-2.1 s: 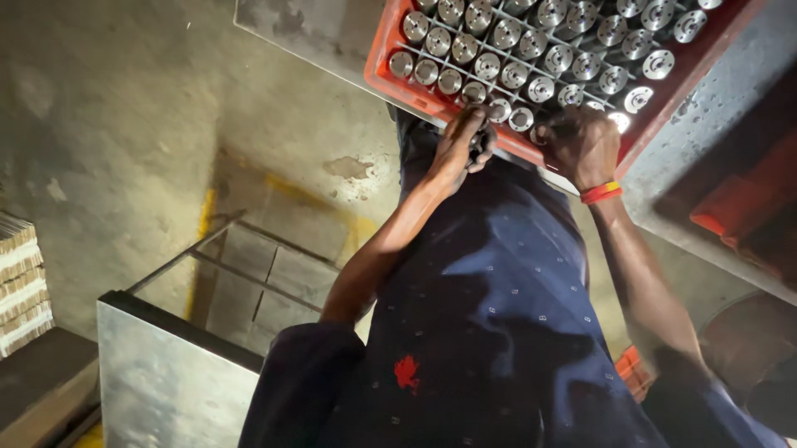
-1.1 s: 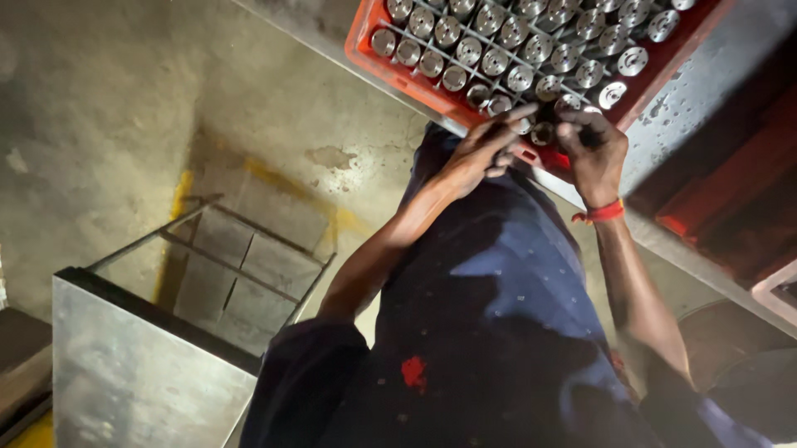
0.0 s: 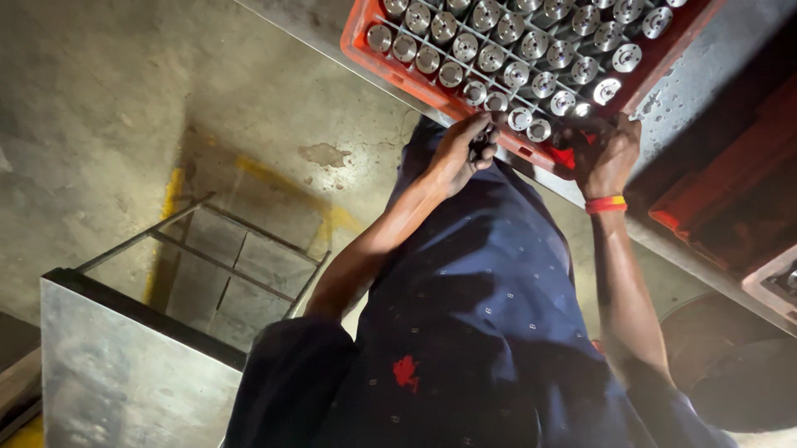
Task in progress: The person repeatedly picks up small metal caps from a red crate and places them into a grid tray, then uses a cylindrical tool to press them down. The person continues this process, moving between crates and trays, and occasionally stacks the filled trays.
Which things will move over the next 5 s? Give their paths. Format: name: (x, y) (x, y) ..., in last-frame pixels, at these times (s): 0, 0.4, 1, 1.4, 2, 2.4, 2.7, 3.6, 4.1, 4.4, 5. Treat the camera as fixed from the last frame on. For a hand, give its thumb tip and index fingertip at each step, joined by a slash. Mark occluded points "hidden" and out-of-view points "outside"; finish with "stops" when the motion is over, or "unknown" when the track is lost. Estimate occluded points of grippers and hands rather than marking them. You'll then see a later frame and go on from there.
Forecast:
handful of small dark metal caps: (481, 142) (494, 141) (389, 77) (399, 60) (400, 41) (413, 39) (429, 43) (433, 34) (417, 12) (431, 13) (418, 25)
left hand: (487, 119)/(498, 119) (498, 124)/(496, 110) (379, 49)/(395, 61) (398, 38)/(412, 28) (390, 7)/(410, 26) (413, 4)/(431, 1) (436, 11)/(443, 11) outside outside outside outside
right hand: (573, 132)/(581, 125) (509, 138)/(508, 125) (438, 39)/(440, 29) (446, 23)/(455, 20) (466, 10)/outside outside (451, 26)/(456, 9) outside outside (438, 18)/(442, 7) outside

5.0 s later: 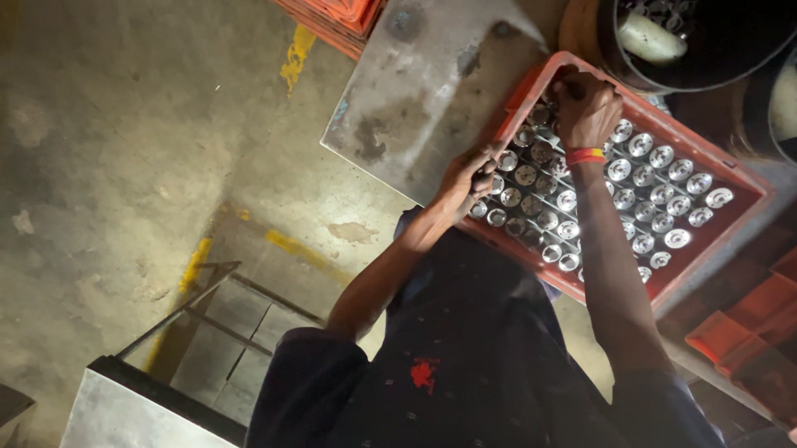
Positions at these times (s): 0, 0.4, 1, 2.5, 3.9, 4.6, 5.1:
handful of small dark metal caps: (482, 178) (498, 201) (490, 193) hidden hidden hidden hidden
handful of small dark metal caps: hidden hidden hidden hidden outside (524, 189) (537, 164)
left hand: (487, 151)/(500, 147) (513, 185)/(512, 165) (490, 167)/(503, 156) (446, 147)/(489, 133) (436, 112)/(473, 109) (525, 160)/(549, 172) (518, 141)/(548, 142)
right hand: (559, 77)/(565, 70) (512, 200)/(518, 185) (518, 191)/(522, 184) (547, 155)/(548, 154) outside (509, 172)/(521, 171) (573, 172)/(576, 164)

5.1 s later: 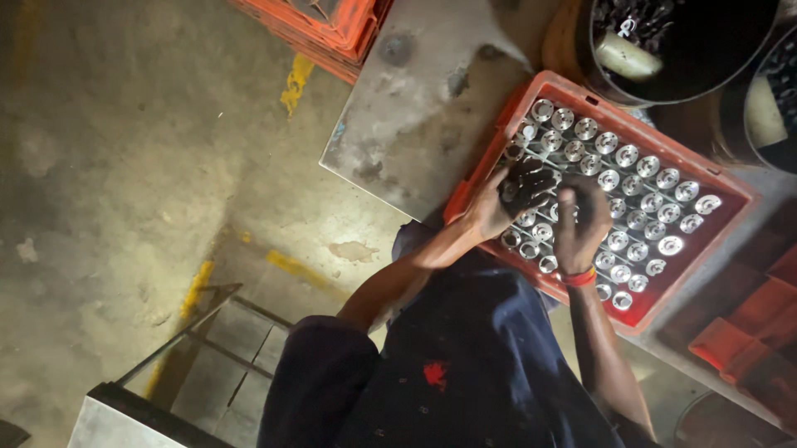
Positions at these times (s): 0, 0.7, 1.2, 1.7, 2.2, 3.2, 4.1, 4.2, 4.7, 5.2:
handful of small dark metal caps: (528, 184) (506, 194) (493, 197) (494, 196) (496, 193) (506, 219) (512, 218) (515, 224) (503, 214) (508, 204)
left hand: (508, 163)/(537, 163) (506, 164)/(524, 174) (496, 171)/(512, 166) (500, 166)/(512, 172) (506, 168)/(515, 155) (515, 198)/(528, 197) (523, 199)/(525, 205) (528, 203)/(531, 204) (516, 185)/(524, 191) (509, 180)/(519, 191)
right hand: (562, 191)/(565, 183) (567, 170)/(579, 161) (563, 133)/(567, 129) (558, 151)/(563, 144) (565, 127)/(570, 121) (540, 216)/(543, 210) (551, 201)/(555, 192) (533, 213)/(538, 199) (561, 173)/(566, 172) (575, 177)/(584, 170)

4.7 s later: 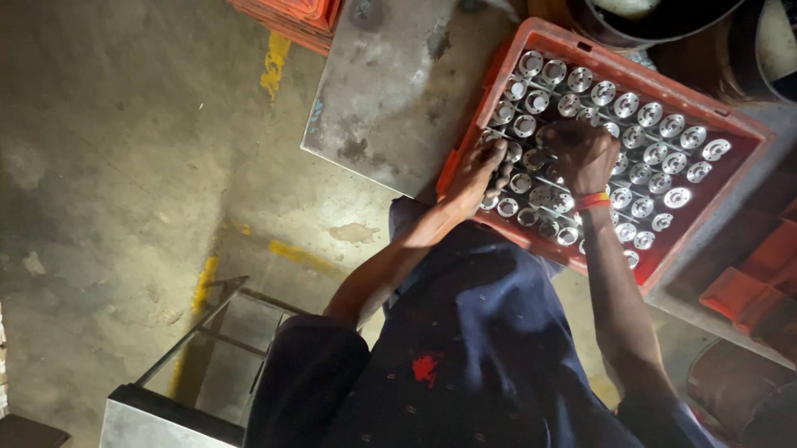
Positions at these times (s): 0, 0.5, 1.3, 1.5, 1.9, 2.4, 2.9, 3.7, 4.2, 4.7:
handful of small dark metal caps: (494, 178) (498, 167) (521, 156) (514, 157) (517, 165) (497, 159) (508, 170) (508, 193) (502, 191) (512, 180)
left hand: (505, 145)/(514, 151) (497, 141)/(509, 151) (519, 124)/(531, 138) (515, 126)/(524, 135) (524, 128)/(527, 127) (498, 125)/(504, 137) (523, 148)/(531, 141) (521, 173)/(524, 179) (511, 165)/(517, 182) (519, 165)/(531, 157)
right hand: (552, 128)/(557, 126) (567, 129)/(576, 121) (567, 125)/(575, 95) (568, 119)/(564, 113) (518, 161)/(526, 148) (582, 75)/(588, 71) (579, 120)/(581, 108) (542, 187)/(551, 177) (565, 182)/(570, 176) (553, 168)/(557, 155)

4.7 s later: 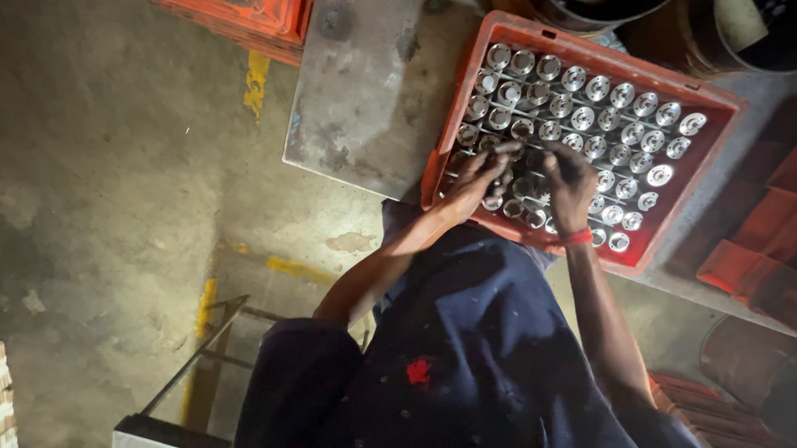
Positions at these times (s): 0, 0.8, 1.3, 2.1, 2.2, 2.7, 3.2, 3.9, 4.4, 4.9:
handful of small dark metal caps: (499, 177) (502, 173) (497, 170) (494, 168) (492, 167) (510, 194) (489, 193) (501, 195) (508, 200) (507, 180)
left hand: (504, 161)/(516, 152) (510, 155)/(519, 152) (501, 141)/(511, 146) (500, 142)/(506, 141) (500, 142)/(509, 140) (524, 187)/(536, 169) (504, 173)/(508, 176) (501, 175)/(509, 174) (508, 180)/(508, 181) (517, 164)/(512, 152)
right hand: (539, 161)/(541, 147) (551, 138)/(553, 129) (569, 100)/(576, 96) (577, 63)/(594, 58) (578, 54)/(624, 50) (539, 184)/(539, 174) (547, 183)/(556, 174) (548, 152)/(555, 145) (533, 149)/(539, 137) (527, 174)/(523, 166)

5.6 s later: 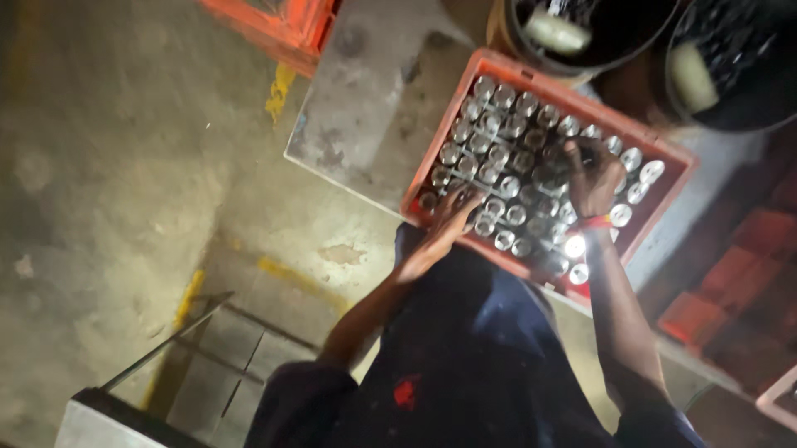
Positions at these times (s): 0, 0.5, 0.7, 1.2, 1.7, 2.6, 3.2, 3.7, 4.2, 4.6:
handful of small dark metal caps: hidden outside outside (592, 60) (495, 214) (487, 206) (486, 203) (477, 203) (500, 223) (504, 236)
left hand: (481, 198)/(477, 188) (461, 176)/(466, 174) (462, 173)/(466, 175) (471, 167)/(480, 170) (494, 183)/(522, 186) (491, 182)/(498, 188) (487, 180)/(497, 186) (471, 175)/(488, 181) (510, 204)/(521, 203) (515, 215)/(526, 219)
right hand: (568, 139)/(574, 139) outside outside (620, 8)/(607, 18) (484, 208)/(490, 202) (552, 155)/(558, 148) (569, 148)/(574, 146) (564, 113)/(575, 110) (515, 217)/(510, 209) (522, 230)/(529, 215)

